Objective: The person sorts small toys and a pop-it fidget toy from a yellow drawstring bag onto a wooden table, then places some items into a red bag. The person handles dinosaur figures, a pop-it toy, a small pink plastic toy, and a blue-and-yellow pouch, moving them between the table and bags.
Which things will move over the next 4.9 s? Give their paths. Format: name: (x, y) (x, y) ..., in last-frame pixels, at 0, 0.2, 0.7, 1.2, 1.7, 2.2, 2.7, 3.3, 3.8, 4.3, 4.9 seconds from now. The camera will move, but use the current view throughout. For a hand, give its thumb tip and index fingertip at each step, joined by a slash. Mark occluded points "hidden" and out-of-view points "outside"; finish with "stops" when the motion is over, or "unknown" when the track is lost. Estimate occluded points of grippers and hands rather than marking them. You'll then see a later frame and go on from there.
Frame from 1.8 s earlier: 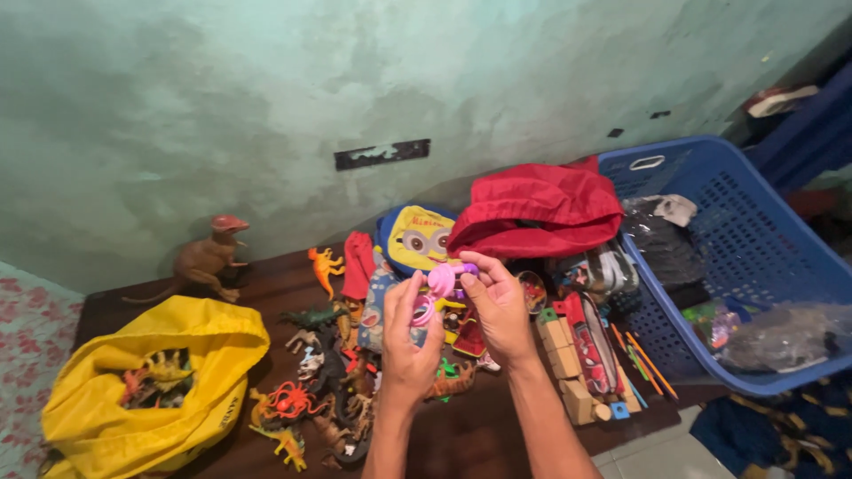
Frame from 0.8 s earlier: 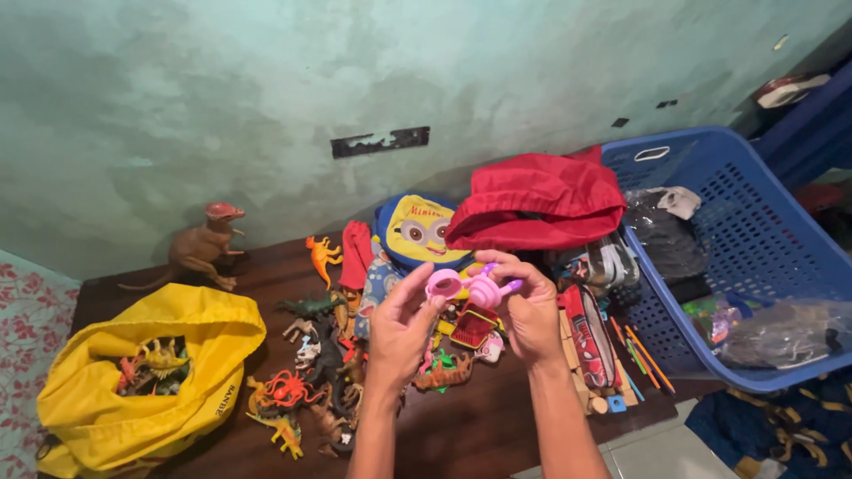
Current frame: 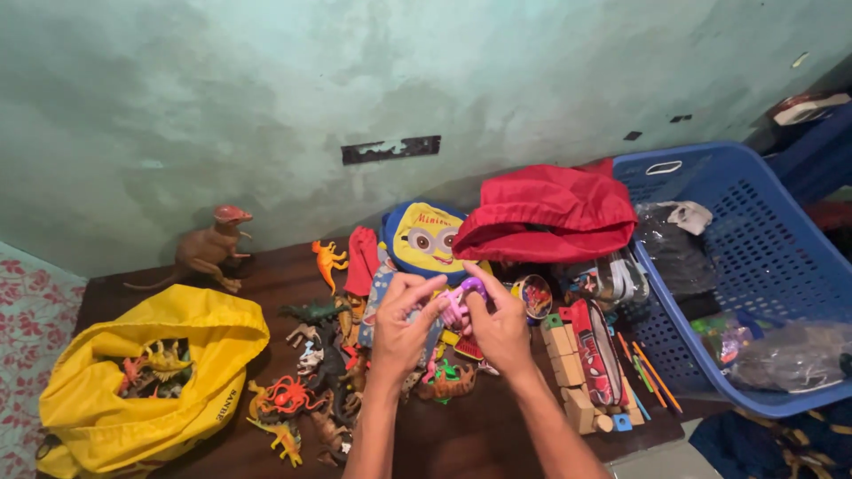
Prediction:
small pink and purple plastic toy: (459, 301) (466, 299) (484, 305) (521, 279) (591, 198) (586, 215) hidden hidden hidden hidden hidden
red fabric bag: (549, 216) (549, 216) (549, 216) (549, 216) (588, 216) (585, 202) (566, 215) (545, 210) (558, 178) (553, 204) (570, 200)
blue and yellow Minion pouch: (426, 239) (426, 239) (426, 239) (426, 239) (426, 239) (426, 239) (426, 239) (426, 239) (426, 239) (426, 239) (409, 205)
left hand: (445, 303)/(444, 278) (458, 307)/(459, 282) (470, 316)/(473, 267) (493, 288)/(477, 251) (523, 187)/(514, 156) (574, 186)/(566, 144) (619, 257)/(623, 220) (503, 176)/(504, 157) (485, 135)/(497, 106) (495, 217)/(467, 172) (362, 225)/(366, 206)
right hand: (467, 293)/(462, 266) (474, 286)/(463, 266) (481, 280)/(465, 263) (525, 277)/(521, 265) (580, 211)/(584, 192) (653, 244)/(649, 231) (660, 324)/(664, 316) (617, 200)/(619, 200) (656, 152)/(650, 140) (638, 181)/(635, 155) (532, 219)/(527, 197)

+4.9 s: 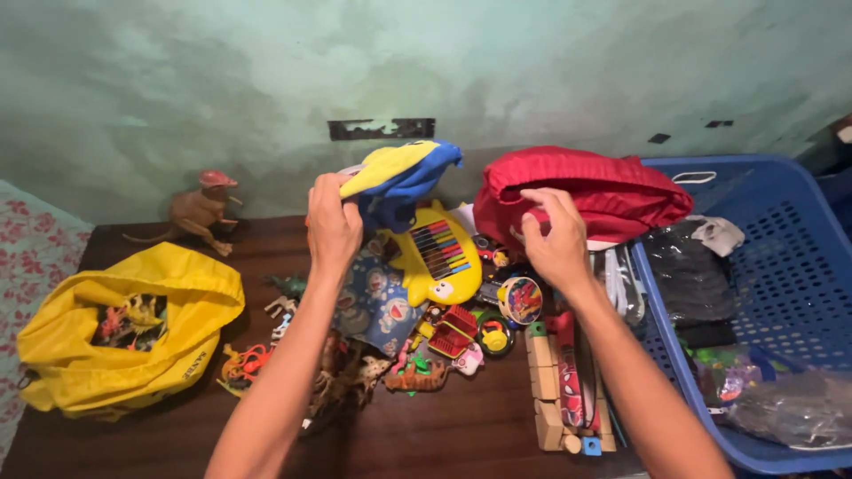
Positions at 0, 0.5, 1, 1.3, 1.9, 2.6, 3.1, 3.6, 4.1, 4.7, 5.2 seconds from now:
blue and yellow Minion pouch: (397, 184) (400, 255) (328, 260) (337, 259) (361, 270) (292, 277) (338, 284) (394, 304) (353, 339) (373, 318) (360, 341)
left hand: (345, 198)/(350, 179) (371, 308)/(355, 276) (316, 258)/(313, 231) (303, 246)/(316, 221) (343, 287)/(303, 250) (357, 289)/(347, 276) (324, 304)/(314, 294) (377, 305)/(332, 252) (347, 295)/(359, 275) (363, 301)/(335, 254) (357, 298)/(365, 278)
right hand: (525, 216)/(524, 191) (429, 255)/(433, 226) (405, 314)/(392, 303) (392, 298)/(389, 284) (451, 242)/(466, 214) (364, 297)/(367, 269) (410, 252)/(405, 232) (405, 267)/(401, 242) (380, 303)/(387, 254) (414, 274)/(419, 240) (414, 305)/(409, 245)

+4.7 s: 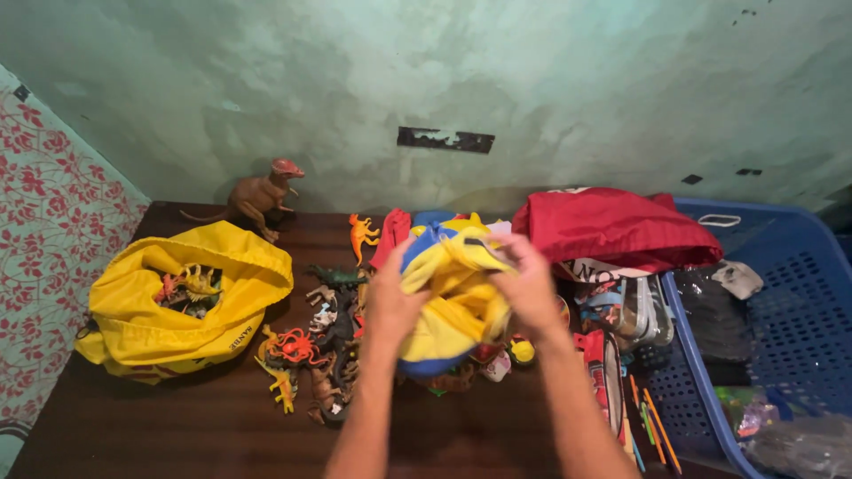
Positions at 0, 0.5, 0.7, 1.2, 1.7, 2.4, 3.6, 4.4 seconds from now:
blue and yellow Minion pouch: (450, 298) (437, 318) (447, 311) (445, 307) (410, 271) (439, 292) (447, 330) (433, 337)
left hand: (436, 284)/(414, 238) (429, 282)/(435, 265) (429, 288)/(433, 270) (412, 254)/(409, 255) (422, 261)/(415, 261) (428, 259)/(422, 262) (439, 283)/(434, 261) (431, 276)/(421, 263)
right hand: (484, 265)/(490, 235) (482, 293)/(487, 237) (510, 273)/(498, 232) (472, 273)/(478, 257) (449, 282)/(461, 270) (449, 294)/(453, 289) (469, 277)/(448, 247) (432, 292)/(429, 270)

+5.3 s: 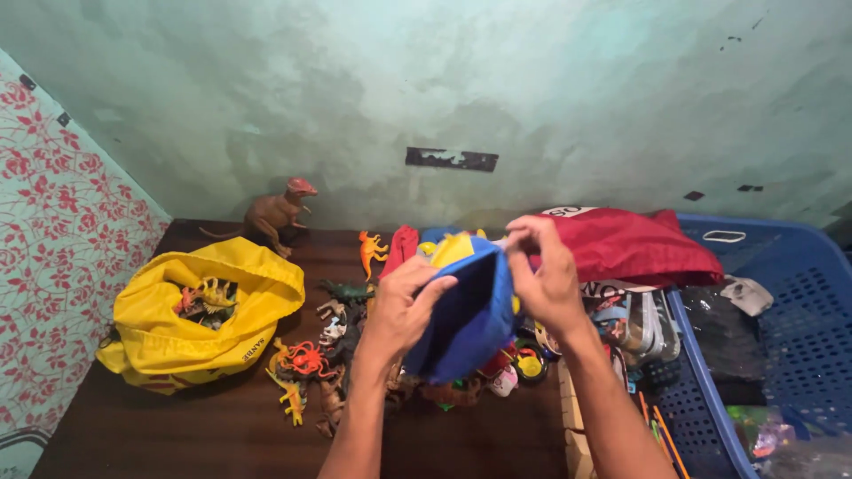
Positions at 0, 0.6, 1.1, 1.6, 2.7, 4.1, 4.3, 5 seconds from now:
blue and yellow Minion pouch: (463, 309) (427, 313) (438, 344) (439, 318) (421, 317) (420, 292) (436, 270) (470, 267)
left hand: (453, 282)/(445, 281) (364, 257)/(369, 259) (406, 333)/(416, 318) (421, 301)/(416, 277) (361, 279)/(372, 275) (357, 261)/(341, 262) (376, 261)/(361, 238) (411, 346)/(394, 296)
right hand: (507, 246)/(514, 227) (472, 280)/(457, 263) (478, 291)/(464, 274) (463, 259)/(449, 256) (466, 290)/(465, 264) (472, 283)/(476, 266) (512, 250)/(512, 253) (492, 253)/(486, 218)

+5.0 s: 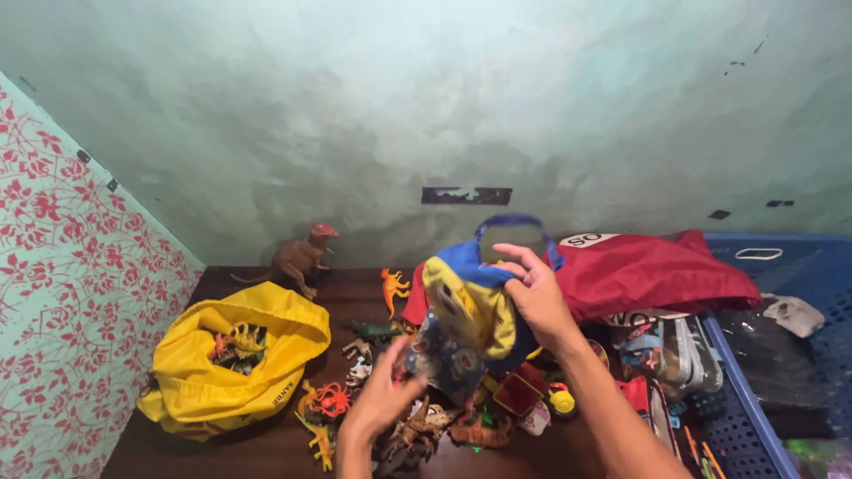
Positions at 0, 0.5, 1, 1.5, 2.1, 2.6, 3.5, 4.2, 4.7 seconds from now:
red fabric bag: (648, 275) (648, 275) (648, 275) (648, 275) (648, 275) (648, 275) (648, 275) (648, 275) (670, 261)
blue and yellow Minion pouch: (482, 298) (448, 352) (429, 328) (443, 323) (461, 318) (454, 355) (461, 317) (510, 341) (732, 374)
left hand: (427, 380)/(409, 329) (440, 328)/(438, 303) (432, 325)/(424, 307) (440, 325)/(440, 290) (456, 312)/(454, 292) (439, 298)/(443, 288) (492, 392)/(492, 365) (482, 319)/(472, 283) (591, 286)/(610, 253)
right hand: (503, 283)/(496, 248) (493, 304)/(466, 281) (452, 300)/(452, 289) (456, 295)/(458, 290) (487, 288)/(487, 291) (479, 326)/(478, 298) (504, 308)/(501, 277) (532, 325)/(536, 288) (761, 373)/(771, 353)

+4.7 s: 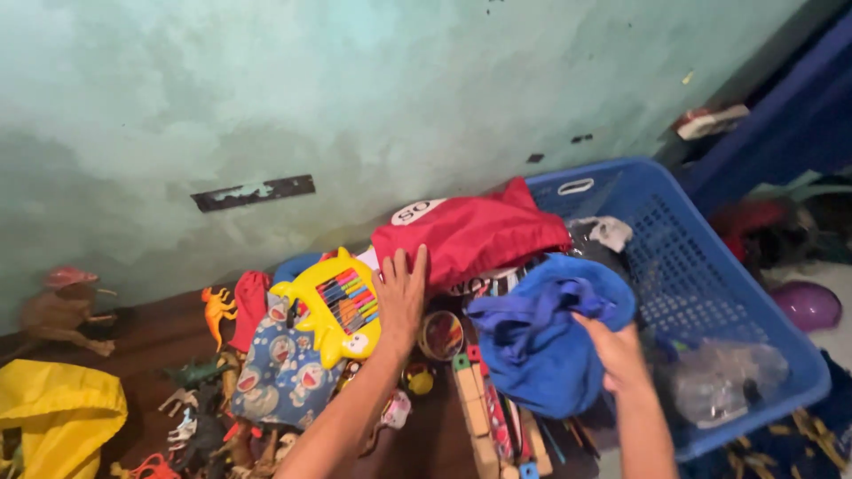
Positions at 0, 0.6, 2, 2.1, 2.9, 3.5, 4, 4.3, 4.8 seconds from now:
red fabric bag: (469, 239) (444, 227) (436, 222) (447, 221) (431, 225) stops
blue and yellow Minion pouch: (549, 333) (489, 161) (522, 153) (567, 127) (585, 338) (602, 361) stops
blue crown-shaped Doraemon pillow: (285, 373) (285, 373) (285, 373) (285, 373) (285, 373) (285, 373) (285, 373) (266, 382) (191, 353)
left hand: (415, 277)/(420, 239) (412, 190)/(387, 179) (363, 212)/(369, 195) (385, 215)/(392, 203) (569, 303)/(574, 298) (519, 296)/(524, 283) (254, 354)/(240, 338) (256, 373)/(234, 359) (170, 379)/(167, 358)
right hand: (577, 317)/(583, 293) (505, 184)/(512, 149) (544, 158)/(550, 131) (589, 138)/(605, 113) (589, 352)/(593, 323) (582, 323)/(590, 291) (395, 315)/(389, 294) (319, 372)/(315, 351) (262, 352)/(261, 328)

